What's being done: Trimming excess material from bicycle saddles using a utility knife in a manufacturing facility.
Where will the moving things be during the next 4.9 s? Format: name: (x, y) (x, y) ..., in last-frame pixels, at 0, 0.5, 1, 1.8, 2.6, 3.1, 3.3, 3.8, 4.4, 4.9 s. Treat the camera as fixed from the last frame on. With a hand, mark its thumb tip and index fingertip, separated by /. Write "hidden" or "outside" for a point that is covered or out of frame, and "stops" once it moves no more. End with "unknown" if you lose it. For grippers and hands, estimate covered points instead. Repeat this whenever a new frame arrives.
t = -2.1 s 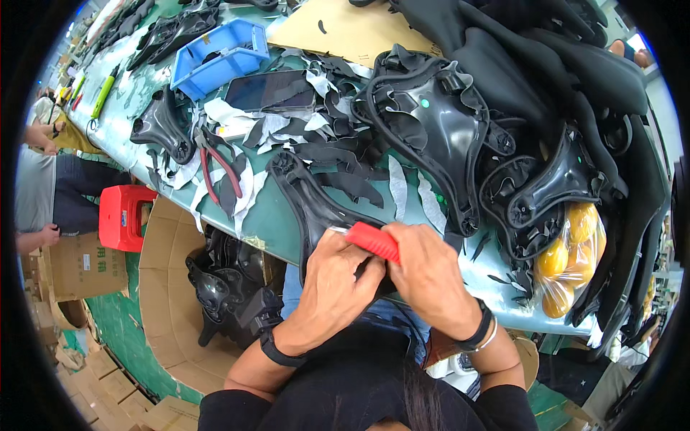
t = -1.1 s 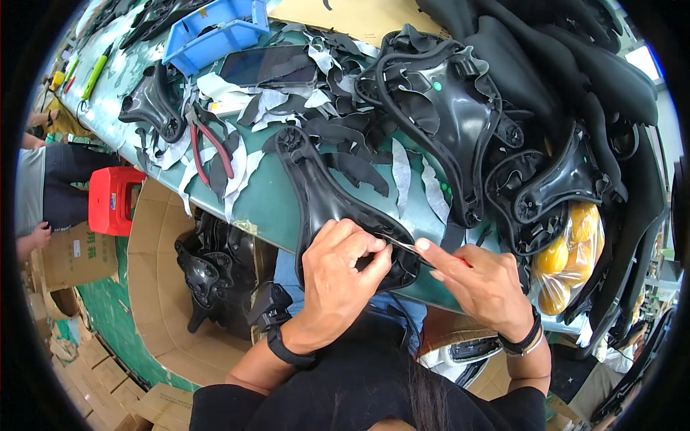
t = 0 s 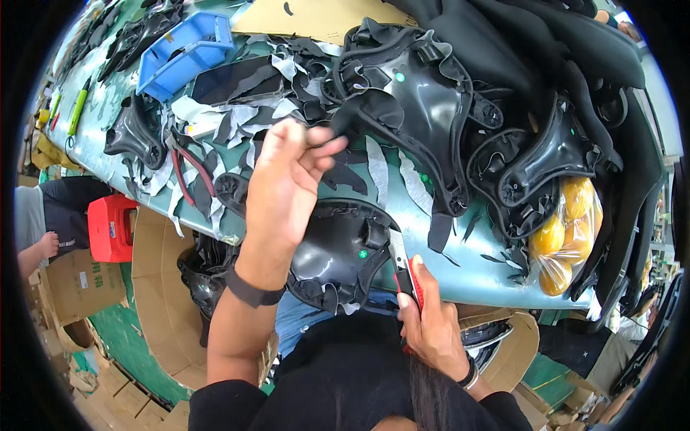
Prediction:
red utility knife: (406, 280) (419, 262) (393, 283) (367, 253) (392, 154) (445, 209) (411, 203) (436, 255) (474, 227) (470, 196)
black bicycle saddle: (323, 246) (303, 236) (303, 254) (312, 276) (368, 257) (372, 241) (376, 245) (365, 230) (180, 57) outside
black trim strip: hidden hidden hidden hidden hidden (369, 178) (372, 181) (309, 121) hidden hidden
left hand: (300, 128)/(309, 122) (298, 242)/(285, 197) (296, 251)/(280, 224) (305, 278)/(272, 247) (372, 192)/(363, 183) (373, 190)/(368, 183) (370, 191)/(367, 186) (292, 155)/(276, 135) (125, 102)/(148, 85) (375, 58)/(350, 52)
right hand: (403, 297)/(418, 256) (424, 279)/(420, 240) (394, 306)/(394, 263) (375, 279)/(370, 237) (391, 196)/(400, 147) (455, 236)/(453, 190) (433, 234)/(417, 186) (420, 267)/(436, 236) (438, 244)/(450, 226) (452, 209)/(463, 185)

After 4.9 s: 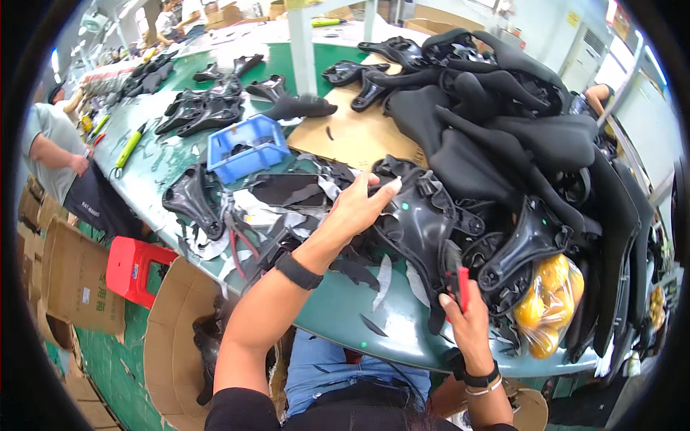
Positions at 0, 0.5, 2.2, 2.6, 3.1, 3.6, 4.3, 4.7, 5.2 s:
red utility knife: (460, 287) (434, 322) (468, 332) (436, 318) (438, 311) (409, 312) (414, 360) (413, 325) (424, 326)
black bicycle saddle: (420, 228) (373, 290) (378, 295) (366, 290) (363, 321) (336, 298) (348, 306) stops
black trim strip with white backing: hidden hidden hidden hidden hidden hidden (368, 315) (383, 280) (362, 219)
left hand: (393, 187)/(375, 179) (341, 272)/(335, 254) (377, 329)/(372, 296) (395, 388)/(387, 387) (352, 297)/(360, 276) (372, 319)/(363, 318) (350, 301)/(353, 301) (383, 244)/(383, 255) (357, 296)/(355, 265)
right hand: (446, 297)/(455, 279) (432, 336)/(438, 316) (440, 360)/(458, 319) (404, 356)/(443, 303) (424, 327)/(428, 305) (422, 327)/(412, 297) (419, 383)/(419, 353) (423, 350)/(421, 317) (421, 343)/(426, 314)

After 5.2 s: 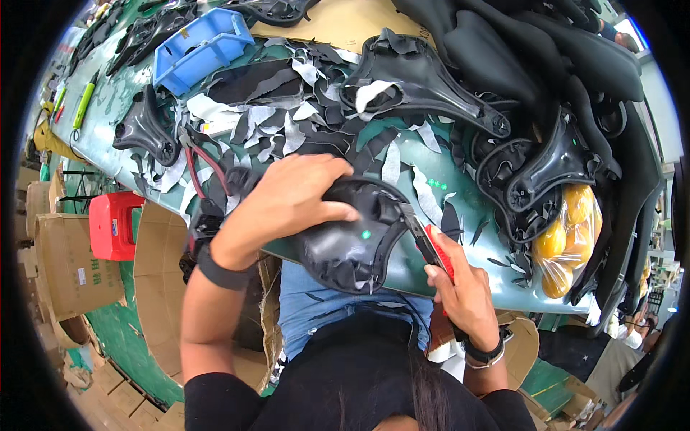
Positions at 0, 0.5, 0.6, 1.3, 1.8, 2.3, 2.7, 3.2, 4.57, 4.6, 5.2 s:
red utility knife: (433, 251) (407, 263) (405, 276) (406, 250) (432, 166) (444, 213) (439, 246) (414, 255) (471, 209) (472, 209) (463, 206)
black bicycle saddle: (340, 232) (320, 242) (323, 248) (341, 277) (379, 239) (388, 248) (380, 239) (340, 271) outside stops
black trim strip: hidden hidden hidden hidden hidden (392, 189) (332, 163) hidden hidden hidden hidden
left hand: (348, 215)/(342, 172) (314, 251)/(300, 219) (318, 258)/(302, 229) (331, 290)/(300, 258) (394, 297)/(391, 315) (390, 200)/(374, 207) (309, 151)/(323, 177) (308, 231)/(300, 236) outside outside outside/(311, 1)
right hand: (430, 273)/(435, 235) (419, 289)/(413, 252) (411, 299)/(412, 261) (403, 276)/(420, 228) (415, 200)/(422, 167) (460, 241)/(452, 194) (455, 279)/(448, 229) (398, 265)/(413, 243) (449, 215)/(453, 208) (446, 218)/(450, 210) (440, 219)/(444, 210)

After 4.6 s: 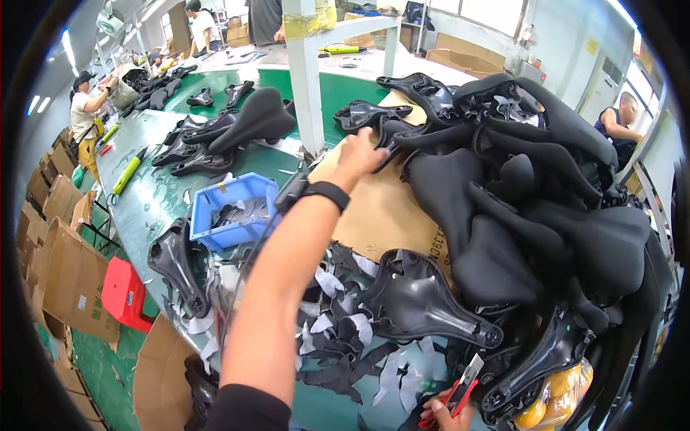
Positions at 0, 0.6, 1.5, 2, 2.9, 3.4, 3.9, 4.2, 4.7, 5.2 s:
red utility knife: (460, 392) (453, 390) outside outside outside outside (405, 424) outside outside outside
black bicycle saddle: (397, 137) (353, 170) (367, 402) (368, 399) (358, 404) (352, 404) (328, 408) (332, 408) (333, 410) (337, 413)
left hand: (377, 149)/(368, 135) (355, 207)/(339, 205) outside/(354, 410) outside/(355, 410) outside (337, 413)/(314, 383) (371, 420)/(349, 427) outside outside outside
right hand: (435, 401)/(441, 392) (429, 401)/(435, 392) outside/(421, 428) outside outside outside outside/(404, 413) outside/(423, 426) outside outside

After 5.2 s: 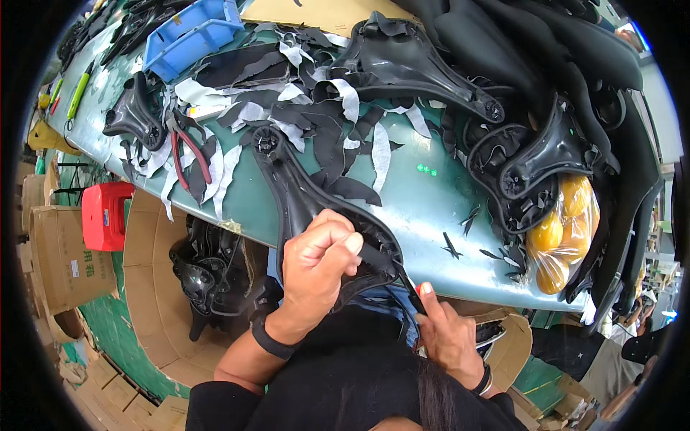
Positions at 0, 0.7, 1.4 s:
red utility knife: (416, 296) (411, 252) (418, 251)
black bicycle saddle: (323, 221) (344, 223) (316, 225)
black trim strip with white backing: (375, 256) (346, 92) hidden
left hand: (359, 244)/(356, 258) (344, 104)/(356, 109) (301, 243)/(283, 194)
right hand: (417, 320)/(423, 285) (409, 272)/(427, 230) (422, 266)/(422, 228)

